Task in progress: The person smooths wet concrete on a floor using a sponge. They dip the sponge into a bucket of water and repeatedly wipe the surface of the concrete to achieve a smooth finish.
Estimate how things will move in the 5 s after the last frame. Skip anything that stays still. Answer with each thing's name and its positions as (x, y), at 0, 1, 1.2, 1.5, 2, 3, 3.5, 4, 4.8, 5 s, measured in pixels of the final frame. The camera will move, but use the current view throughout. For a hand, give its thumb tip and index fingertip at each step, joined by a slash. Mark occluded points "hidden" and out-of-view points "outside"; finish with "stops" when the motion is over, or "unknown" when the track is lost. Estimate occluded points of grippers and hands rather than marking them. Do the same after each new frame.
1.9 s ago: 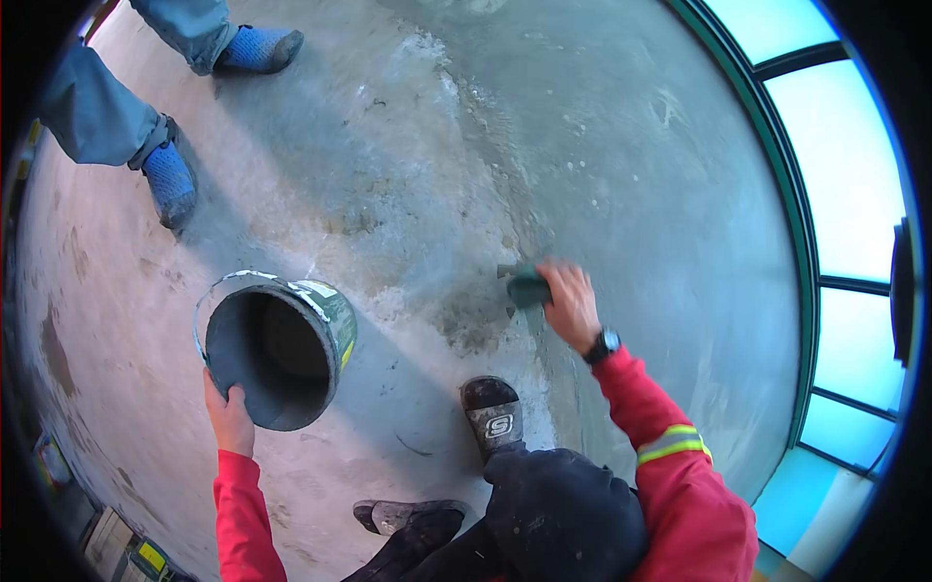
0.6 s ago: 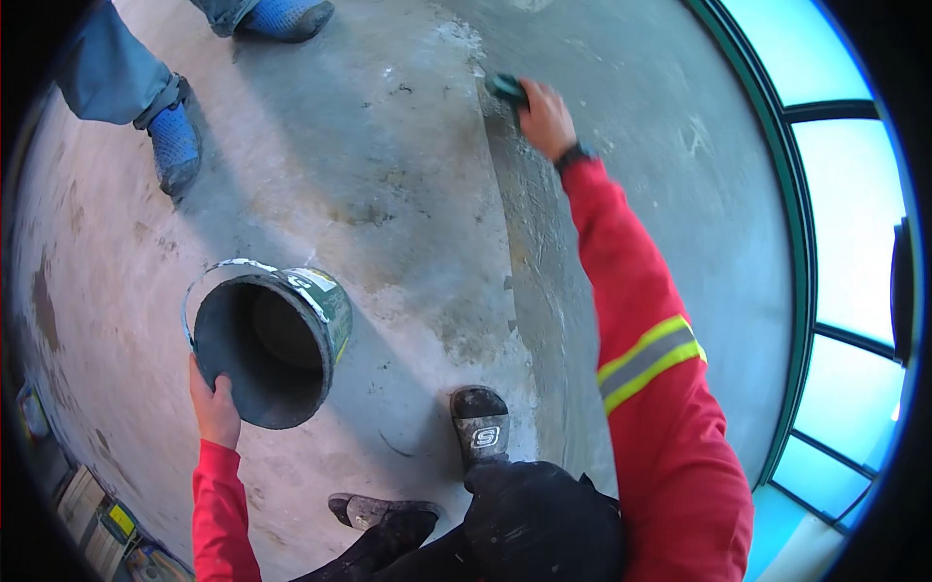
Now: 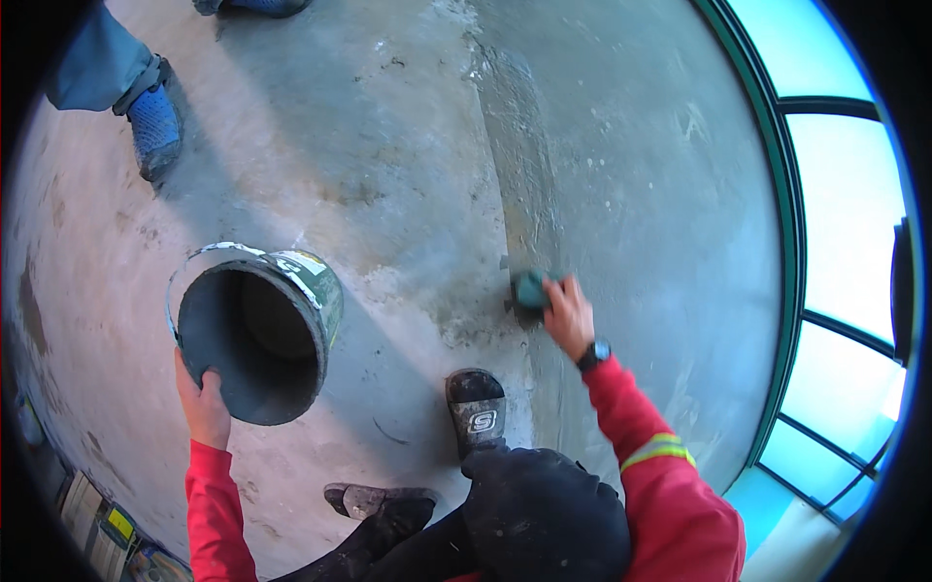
green sponge: (532, 292) (501, 164) (550, 351) (527, 253) (477, 52) (474, 40) (553, 390) (484, 101) (553, 403) (548, 352)
right hand: (552, 306)/(545, 278) (524, 178)/(515, 158) (565, 364)/(558, 342) (544, 256)/(541, 232) (499, 57)/(481, 39) (490, 42)/(486, 24) (566, 397)/(566, 372) (494, 111)/(499, 86) (559, 406)/(560, 381) (557, 361)/(564, 336)

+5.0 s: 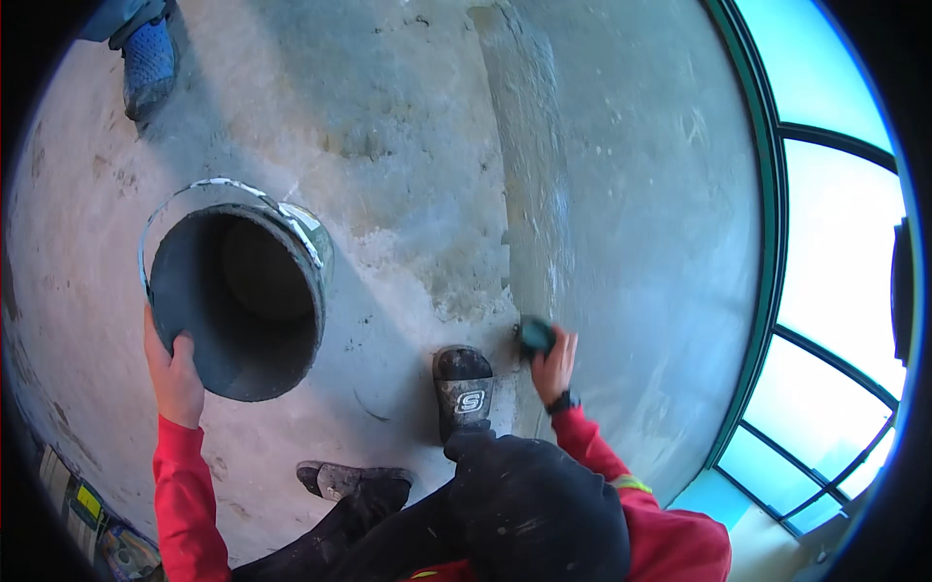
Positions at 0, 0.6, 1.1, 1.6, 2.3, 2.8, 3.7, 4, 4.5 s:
green sponge: (536, 336) (504, 30) (531, 413) (501, 61) (535, 395) (510, 133) (534, 396) (531, 107) (501, 104)
left hand: (178, 328)/(163, 287) (177, 344)/(156, 306) (174, 324)/(157, 284) (175, 337)/(159, 301) (177, 324)/(168, 283) (165, 338)/(149, 300) (181, 331)/(162, 292) unknown
right hand: (544, 346)/(554, 321) (529, 42)/(524, 19) (537, 419)/(536, 399) (526, 72)/(534, 48) (547, 406)/(541, 386) (518, 146)/(526, 122) (540, 401)/(543, 381) (534, 120)/(543, 97) (523, 115)/(504, 94)

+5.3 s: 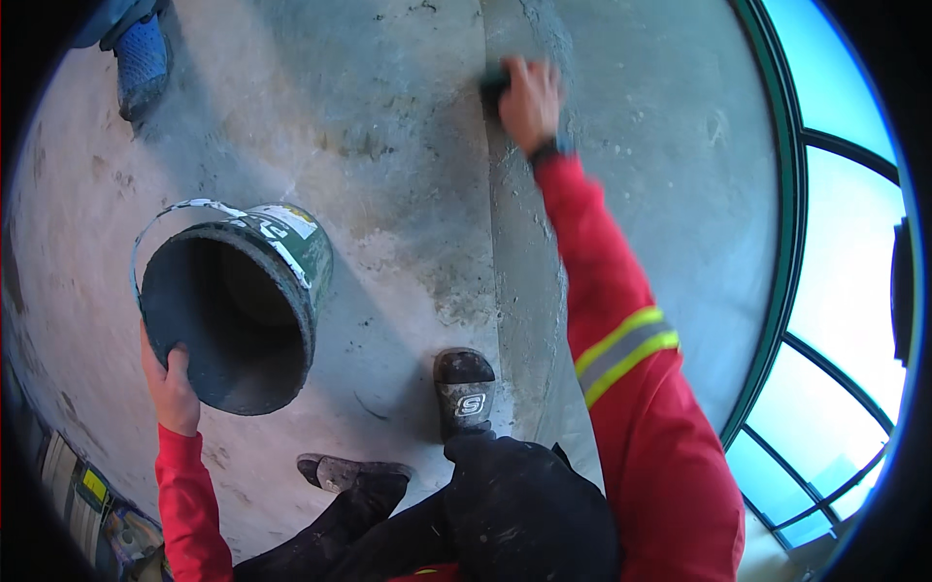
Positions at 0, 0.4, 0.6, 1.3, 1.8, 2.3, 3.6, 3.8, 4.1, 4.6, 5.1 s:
green sponge: (498, 83) (489, 61) (524, 279) (540, 47) (551, 210) (554, 329) (544, 437) (548, 347) (304, 355) hidden hidden
green plastic bucket: (234, 310) (236, 309) (237, 302) (237, 310) (227, 305) (233, 297) (217, 258) (229, 271) (298, 291) (365, 283) (361, 274)
left hand: (174, 343)/(159, 300) (176, 341)/(161, 296) (177, 335)/(163, 289) (177, 346)/(162, 304) (166, 338)/(154, 300) (168, 330)/(159, 293) (167, 311)/(170, 283) (186, 325)/(180, 283) (242, 340)/(210, 283) (331, 296)/(289, 245) (317, 280)/(289, 233)
right hand: (514, 90)/(506, 62) (512, 73)/(499, 53) (541, 291)/(529, 269) (555, 54)/(554, 29) (572, 227)/(561, 196) (557, 340)/(567, 314) (548, 450)/(555, 436) (540, 375)/(565, 353) (348, 352)/(315, 312) (368, 244)/(343, 218) (341, 234)/(316, 208)

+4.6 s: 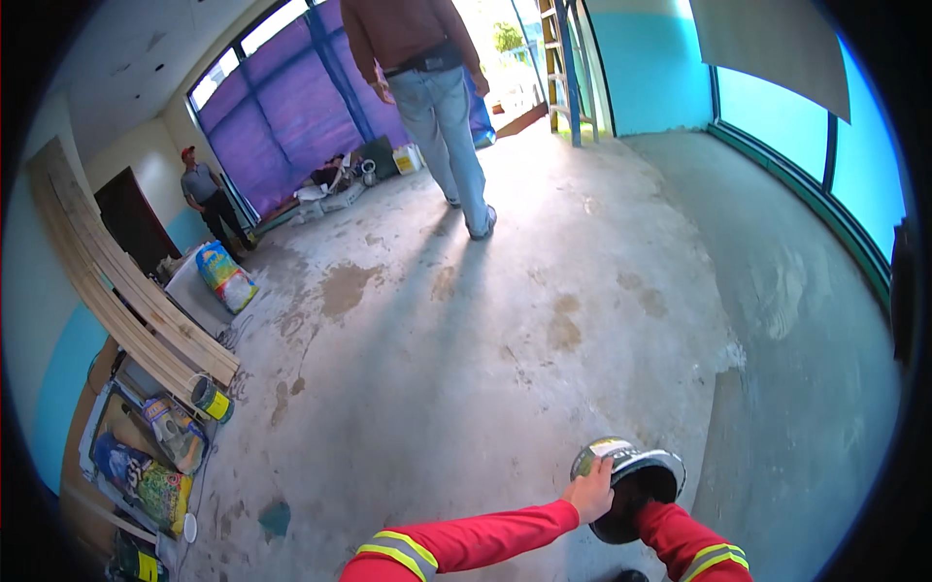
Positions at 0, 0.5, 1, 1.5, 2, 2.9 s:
left hand: (609, 488)/(607, 456) (607, 478)/(607, 453) (593, 474)/(598, 447) (605, 475)/(602, 453) (618, 471)/(617, 445) (610, 458)/(607, 435)
right hand: (621, 492)/(616, 474) (610, 481)/(607, 461) (595, 472)/(597, 465) (604, 486)/(601, 483) (613, 465)/(611, 452) (615, 474)/(614, 460)

